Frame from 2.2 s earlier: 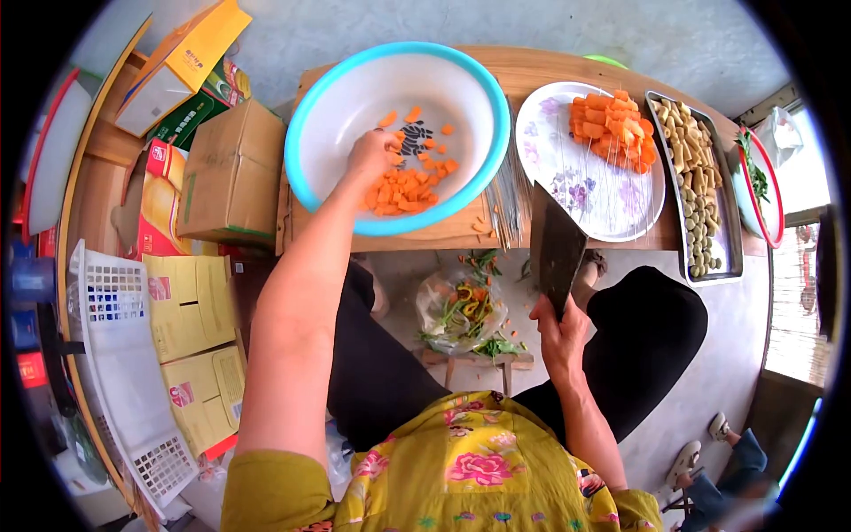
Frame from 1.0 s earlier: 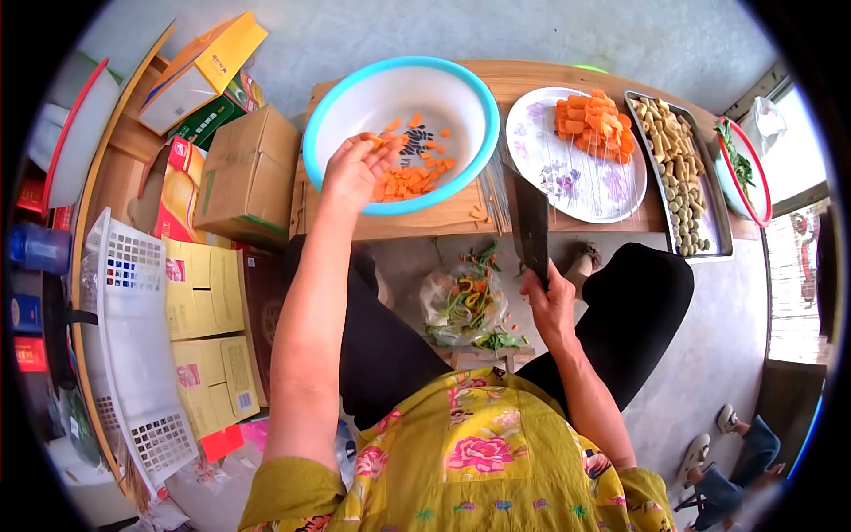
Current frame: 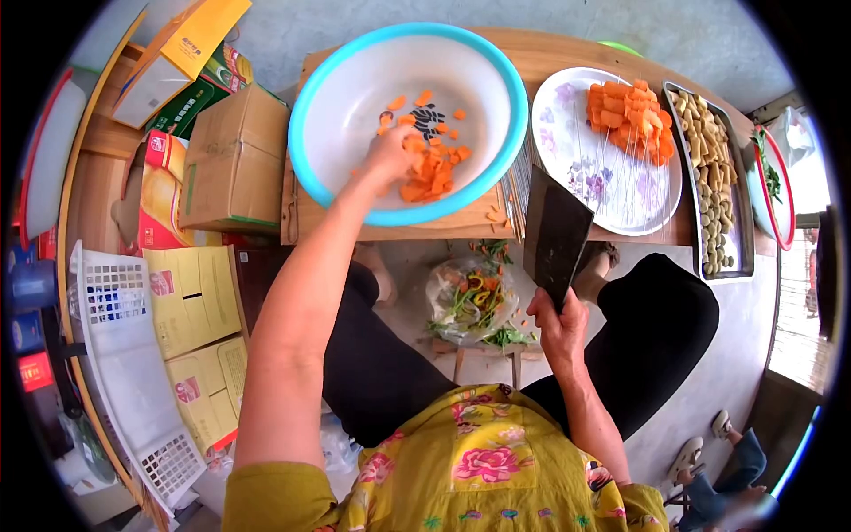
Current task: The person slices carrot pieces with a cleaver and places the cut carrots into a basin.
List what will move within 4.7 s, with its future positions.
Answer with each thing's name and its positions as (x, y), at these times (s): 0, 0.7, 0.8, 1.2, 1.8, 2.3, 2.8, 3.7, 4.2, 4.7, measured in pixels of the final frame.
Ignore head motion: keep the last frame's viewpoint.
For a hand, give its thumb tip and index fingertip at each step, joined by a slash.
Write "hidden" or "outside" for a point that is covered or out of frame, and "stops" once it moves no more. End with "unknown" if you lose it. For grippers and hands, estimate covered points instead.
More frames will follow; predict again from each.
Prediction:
cleaver with wooden handle: (556, 237) (556, 237) (557, 236) (554, 237) (555, 234) (602, 240) (603, 260) (611, 259) (600, 254) (605, 253)
orange carrot piece: hidden hidden hidden hidden (398, 166) (521, 306) (528, 321) (529, 318) (523, 315) (513, 303)
left hand: (421, 163)/(416, 134) (417, 162)/(422, 149) (419, 161)/(422, 150) (421, 158)/(415, 159) (400, 152)/(402, 147) (511, 305)/(518, 299) (529, 318)/(535, 301) (526, 324)/(530, 295) (520, 315)/(520, 286) (507, 307)/(512, 298)
right hand: (540, 295)/(540, 293) (540, 296)/(537, 292) (542, 296)/(540, 292) (542, 298)/(541, 293) (540, 300)/(538, 294) (538, 301)/(549, 288) (539, 315)/(554, 300) (539, 322)/(555, 302) (534, 326)/(551, 305) (548, 325)/(556, 313)

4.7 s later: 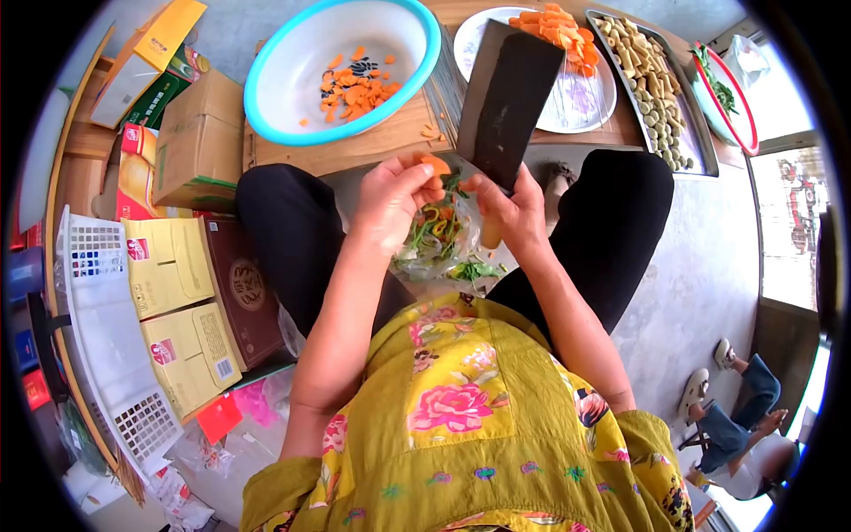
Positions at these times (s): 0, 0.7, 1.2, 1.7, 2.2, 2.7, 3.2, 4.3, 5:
cleaver with wooden handle: (509, 102) (428, 201) (427, 201) (427, 200) (428, 201) (433, 198) (481, 162) (445, 205) (479, 159)
orange carrot piece: (435, 165) (414, 149) (415, 148) (414, 149) (416, 148) (413, 148) (417, 166) (417, 161) (394, 163)
left hand: (429, 168)/(434, 163) (393, 157)/(410, 148) (387, 158)/(409, 146) (387, 156)/(412, 146) (385, 155)/(411, 140) (393, 157)/(410, 148) (402, 164)/(413, 155) (398, 165)/(416, 160) (384, 162)/(396, 155)
right hand: (475, 181)/(481, 171) (503, 206)/(477, 164) (504, 207)/(476, 164) (505, 208)/(478, 163) (504, 206)/(477, 164) (507, 207)/(479, 163) (511, 207)/(498, 166) (515, 216)/(486, 172) (515, 206)/(506, 172)

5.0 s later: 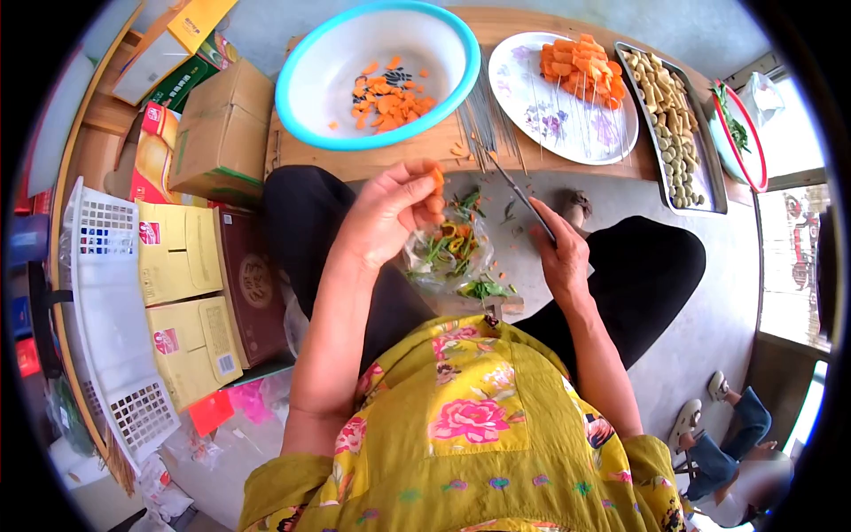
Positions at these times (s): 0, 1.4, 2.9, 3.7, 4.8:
cleaver with wooden handle: (512, 185) (552, 146) (568, 147) (541, 144) (475, 202)
orange carrot piece: hidden (428, 78) (502, 204) (490, 220) (446, 164)
left hand: (429, 179)/(440, 173) (422, 77)/(420, 76) (498, 212)/(488, 198) (487, 218)/(488, 202) (447, 177)/(457, 174)
right hand: (541, 233)/(537, 200) (526, 202)/(524, 200) (513, 206)/(526, 194) (499, 216)/(510, 204) (526, 237)/(516, 199)

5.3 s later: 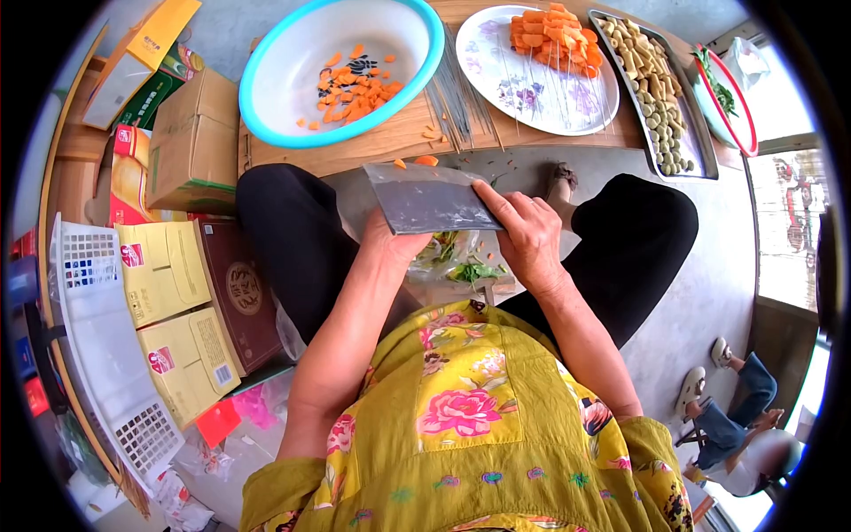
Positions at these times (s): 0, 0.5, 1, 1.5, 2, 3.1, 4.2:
cleaver with wooden handle: (432, 198) (454, 185) (481, 184) (450, 208) (454, 208) (509, 153) (501, 149)
left hand: (389, 164)/(420, 157) (412, 167)/(426, 161) (417, 173)/(426, 170) (421, 177)/(437, 171) (418, 177)/(436, 172) (420, 181)/(425, 166) (422, 174)/(422, 153)
right hand: (503, 217)/(481, 183) (516, 217)/(496, 183) (518, 220)/(505, 181) (514, 225)/(493, 191) (514, 224)/(495, 190) (515, 220)/(509, 199) (507, 214)/(503, 209)

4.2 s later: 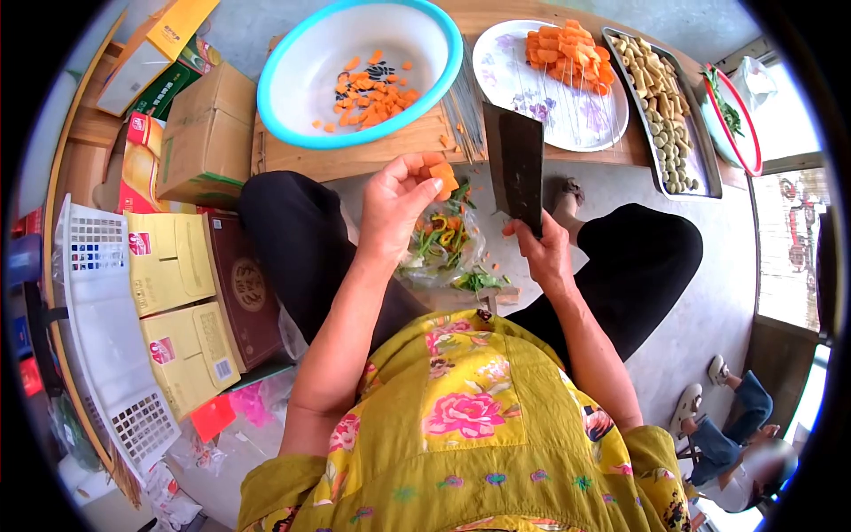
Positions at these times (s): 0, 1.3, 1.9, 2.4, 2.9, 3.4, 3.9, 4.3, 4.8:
cleaver with wooden handle: (515, 162) (514, 158) (508, 155) (542, 126) (542, 136) (543, 131) (504, 139) (538, 135) (537, 132)
orange carrot piece: hidden hidden hidden (471, 184) (484, 196) (478, 191) (456, 176) (481, 200) (486, 203)
left hand: (439, 182)/(440, 162) (367, 123)/(368, 118) (371, 117)/(368, 109) (461, 182)/(464, 175) (480, 200)/(490, 183) (471, 193)/(473, 185) (449, 178)/(451, 170) (473, 194)/(481, 189) (477, 200)/(486, 194)
right hand: (517, 225)/(513, 220) (509, 213)/(503, 215) (504, 210)/(499, 209) (503, 175)/(510, 172) (502, 187)/(512, 180) (496, 191)/(508, 182) (497, 203)/(496, 196) (496, 196)/(509, 186) (495, 200)/(505, 188)

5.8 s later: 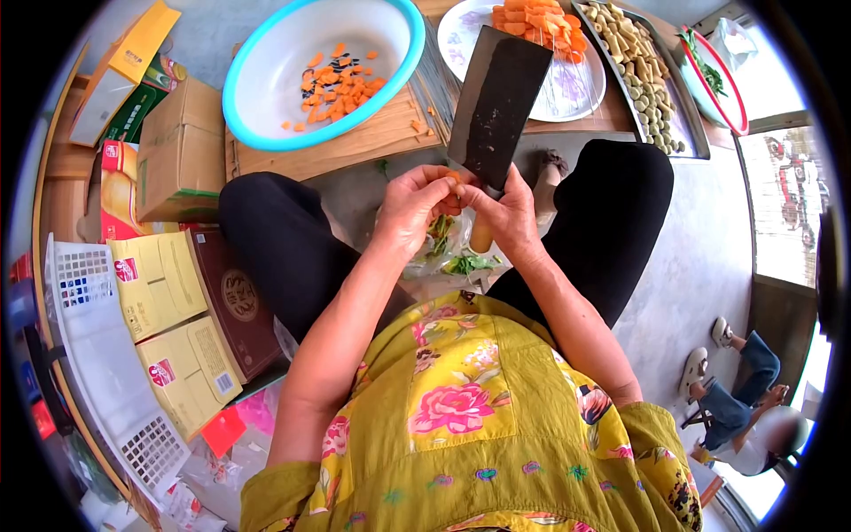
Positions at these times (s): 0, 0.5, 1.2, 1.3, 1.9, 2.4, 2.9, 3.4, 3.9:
cleaver with wooden handle: (500, 105) (505, 112) (419, 215) (418, 218) (427, 201) (438, 190) (484, 169) (446, 198) (445, 198)
orange carrot piece: (453, 178) (455, 176) (412, 150) (414, 150) (417, 147) (419, 147) (415, 158) (421, 153) (422, 154)
left hand: (449, 176)/(455, 177) (450, 173)/(453, 175) (401, 151)/(414, 157) (406, 153)/(421, 161) (398, 156)/(414, 150) (402, 157)/(419, 150) (407, 160)/(415, 160) (410, 162)/(421, 155) (407, 158)/(424, 153)
right hand: (464, 186)/(470, 170) (463, 183)/(475, 168) (489, 204)/(466, 168) (490, 207)/(463, 173) (496, 206)/(470, 164) (499, 205)/(475, 162) (510, 202)/(497, 165) (508, 209)/(486, 170) (508, 209)/(485, 170)

